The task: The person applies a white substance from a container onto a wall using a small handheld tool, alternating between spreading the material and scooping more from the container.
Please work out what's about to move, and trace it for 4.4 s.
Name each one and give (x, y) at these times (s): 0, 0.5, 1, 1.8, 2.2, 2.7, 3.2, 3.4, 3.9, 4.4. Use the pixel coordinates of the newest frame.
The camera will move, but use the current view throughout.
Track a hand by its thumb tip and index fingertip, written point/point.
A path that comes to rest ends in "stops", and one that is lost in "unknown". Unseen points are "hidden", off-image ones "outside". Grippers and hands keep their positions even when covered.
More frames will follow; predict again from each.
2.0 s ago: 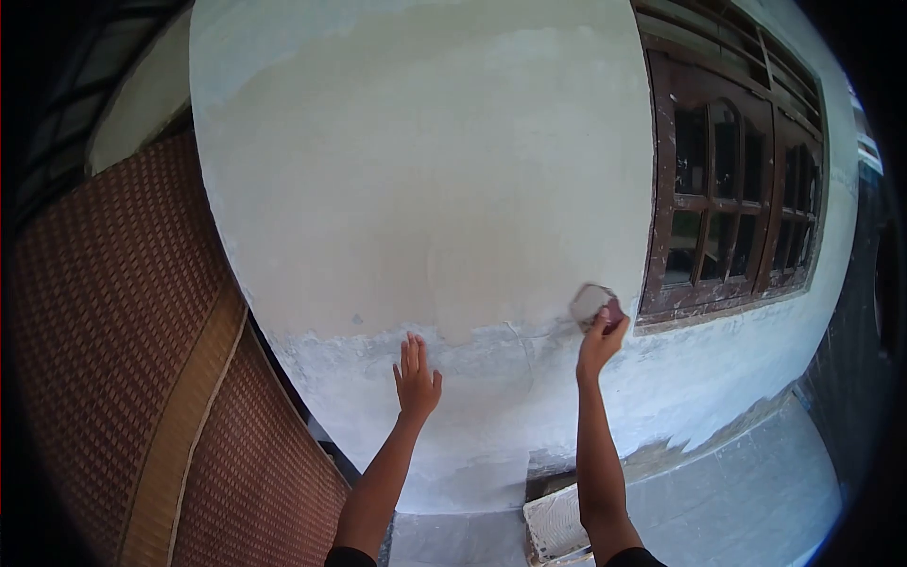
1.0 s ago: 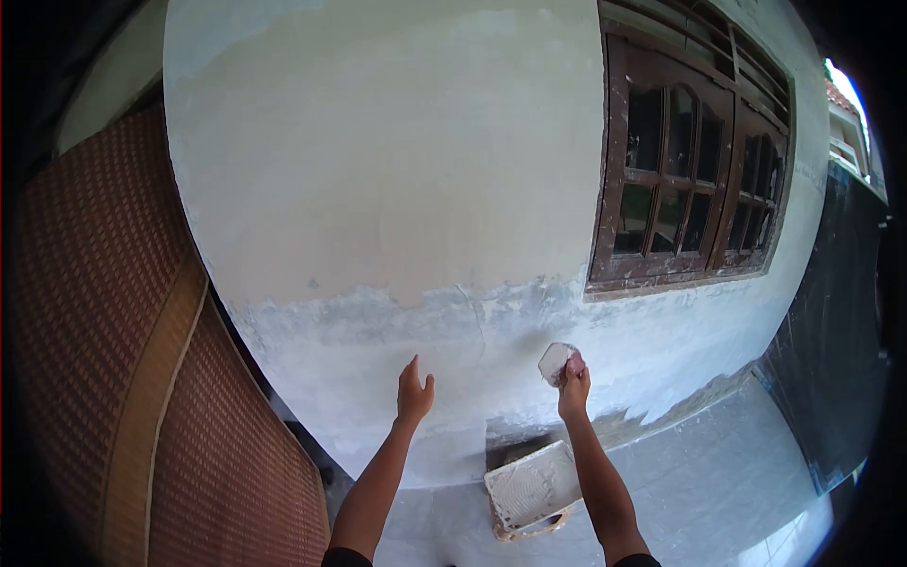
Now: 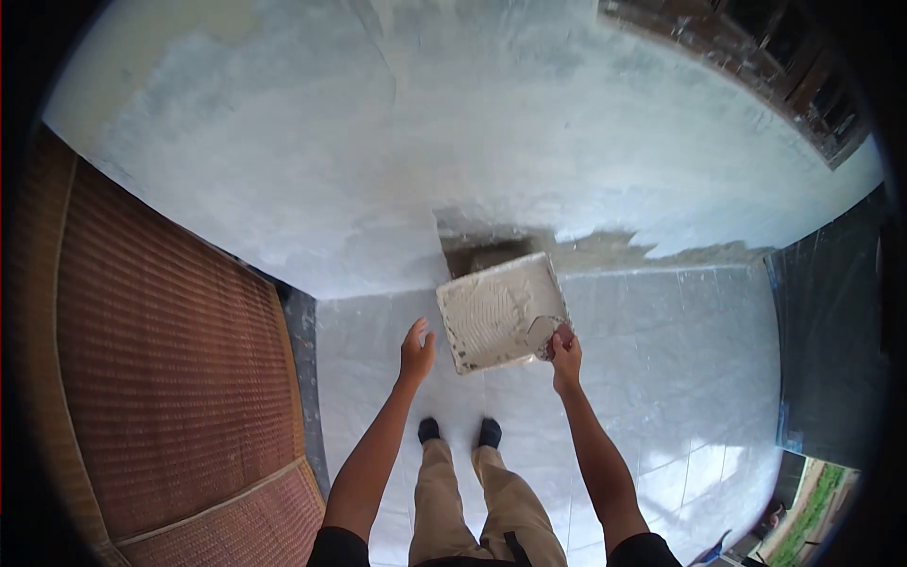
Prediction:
small red plaster scraper: (548, 337) (533, 319) (523, 317) (473, 336) (465, 338) (464, 340) (478, 328) (467, 304) (350, 144) (175, 44)
left hand: (431, 333)/(423, 318) (454, 359)/(441, 347) (457, 356)/(448, 346) (446, 355)/(451, 349) (446, 355)/(451, 348) (445, 352)/(450, 347) (426, 337)/(431, 329) (396, 306)/(403, 295) (192, 184)/(211, 156) (111, 147)/(122, 124)
right hand: (556, 335)/(559, 329) (534, 316)/(540, 313) (524, 315)/(527, 311) (476, 335)/(481, 334) (469, 334)/(475, 333) (469, 333)/(469, 329) (484, 324)/(480, 319) (476, 300)/(469, 288) (360, 152)/(364, 119) (179, 44)/(182, 25)

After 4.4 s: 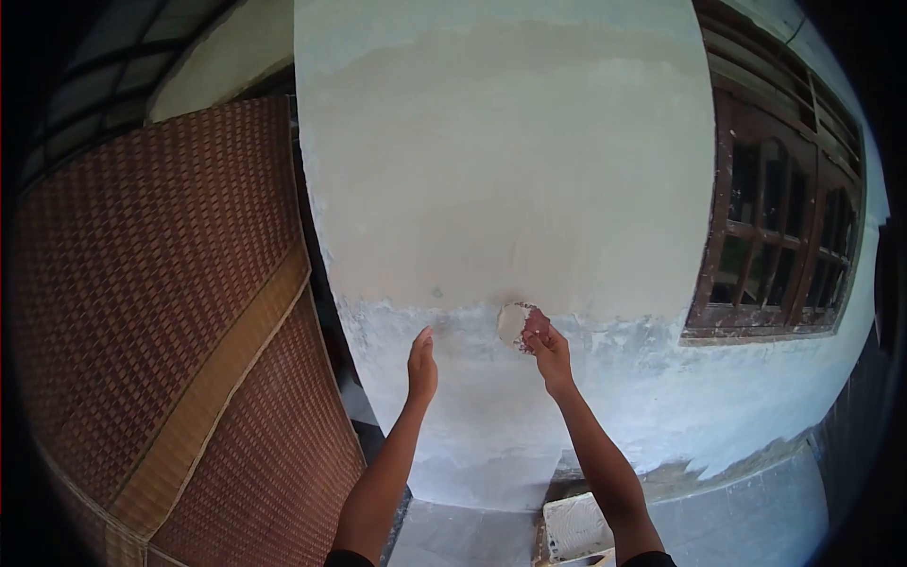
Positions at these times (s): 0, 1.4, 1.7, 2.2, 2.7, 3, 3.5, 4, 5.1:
small red plaster scraper: (523, 327) (483, 320) (483, 320) (484, 322) (492, 336) (497, 347) (495, 334) (500, 312) (536, 317)
left hand: (428, 340)/(431, 327) (428, 342)/(411, 315) unknown
right hand: (528, 331)/(527, 318) (487, 342)/(480, 321) (487, 341)/(479, 319) (489, 340)/(480, 323) (499, 352)/(491, 338) (504, 365)/(496, 349) (503, 346)/(502, 337) (500, 312)/(508, 313) (539, 319)/(542, 320)

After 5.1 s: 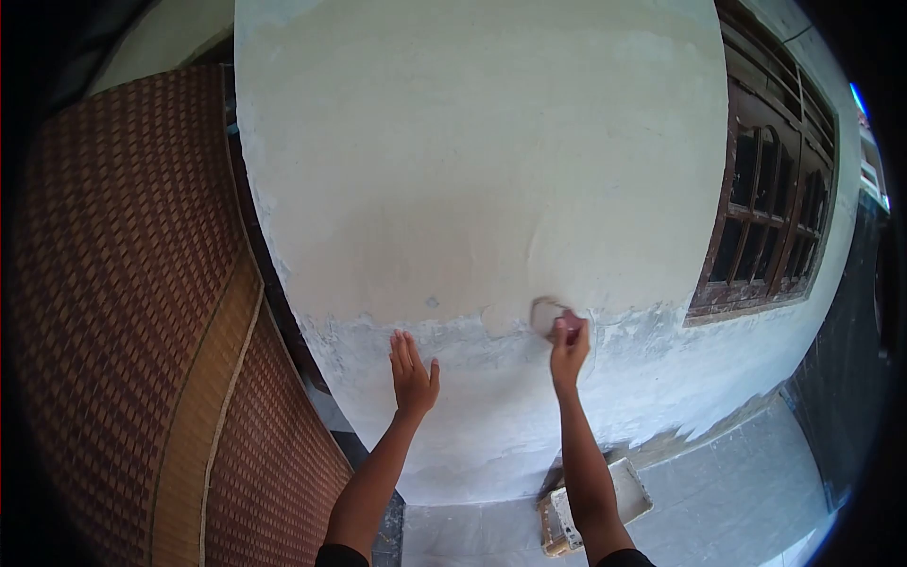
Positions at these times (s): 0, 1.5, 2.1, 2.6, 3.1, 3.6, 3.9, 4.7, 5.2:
small red plaster scraper: (554, 319) (548, 299) (563, 305) (503, 309) (485, 313) (538, 312) (527, 310) (569, 316) (540, 314)
right hand: (558, 321)/(560, 320) (556, 298)/(558, 298) (571, 306)/(570, 303) (512, 313)/(514, 307) (491, 318)/(493, 309) (539, 313)/(540, 310) (532, 310)/(538, 304) (578, 316)/(577, 316) (546, 318)/(549, 316)

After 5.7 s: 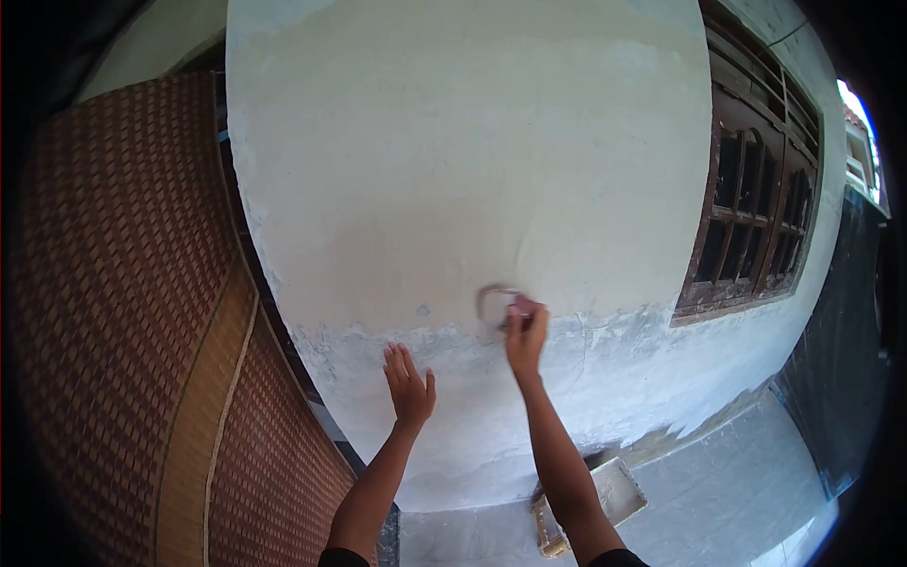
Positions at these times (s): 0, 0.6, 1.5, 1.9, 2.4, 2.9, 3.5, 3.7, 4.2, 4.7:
small red plaster scraper: (505, 308) (481, 322) (555, 307) (553, 319) (584, 318) (585, 301) (543, 287) (588, 290) (609, 280) (622, 298)
right hand: (511, 309)/(518, 307) (484, 329)/(487, 320) (560, 305)/(566, 307) (557, 320)/(564, 319) (590, 318)/(594, 319) (588, 300)/(590, 299) (553, 287)/(560, 283) (597, 286)/(600, 288) (617, 278)/(622, 277) (627, 297)/(628, 295)

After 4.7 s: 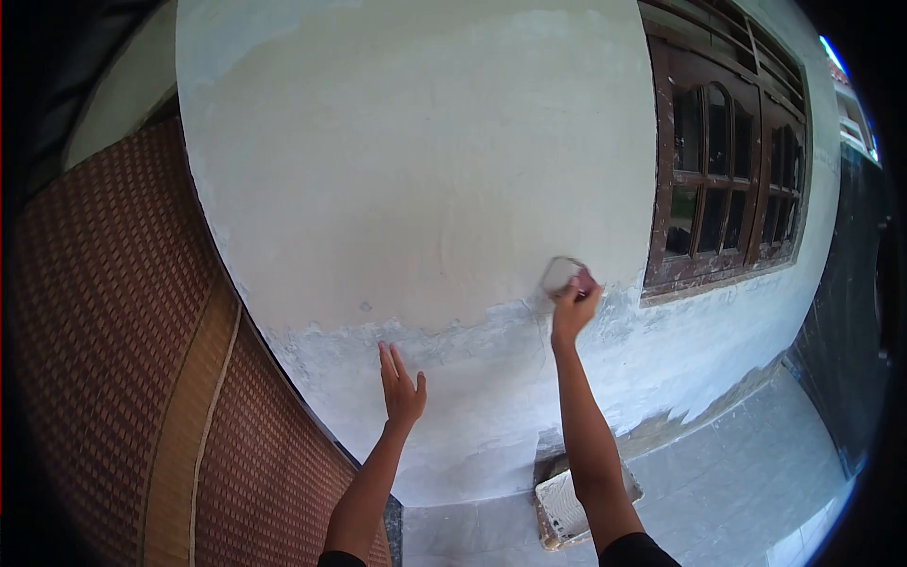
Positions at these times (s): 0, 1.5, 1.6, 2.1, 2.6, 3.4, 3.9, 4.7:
small red plaster scraper: (568, 279) (598, 437) (604, 461) (627, 509) (608, 485) (586, 493) (556, 517) (570, 506)
right hand: (573, 278)/(576, 276) (605, 433)/(607, 429) (611, 456)/(613, 452) (630, 506)/(632, 503) (610, 483)/(612, 482) (584, 498)/(585, 496) (559, 517)/(558, 514) (577, 501)/(571, 498)

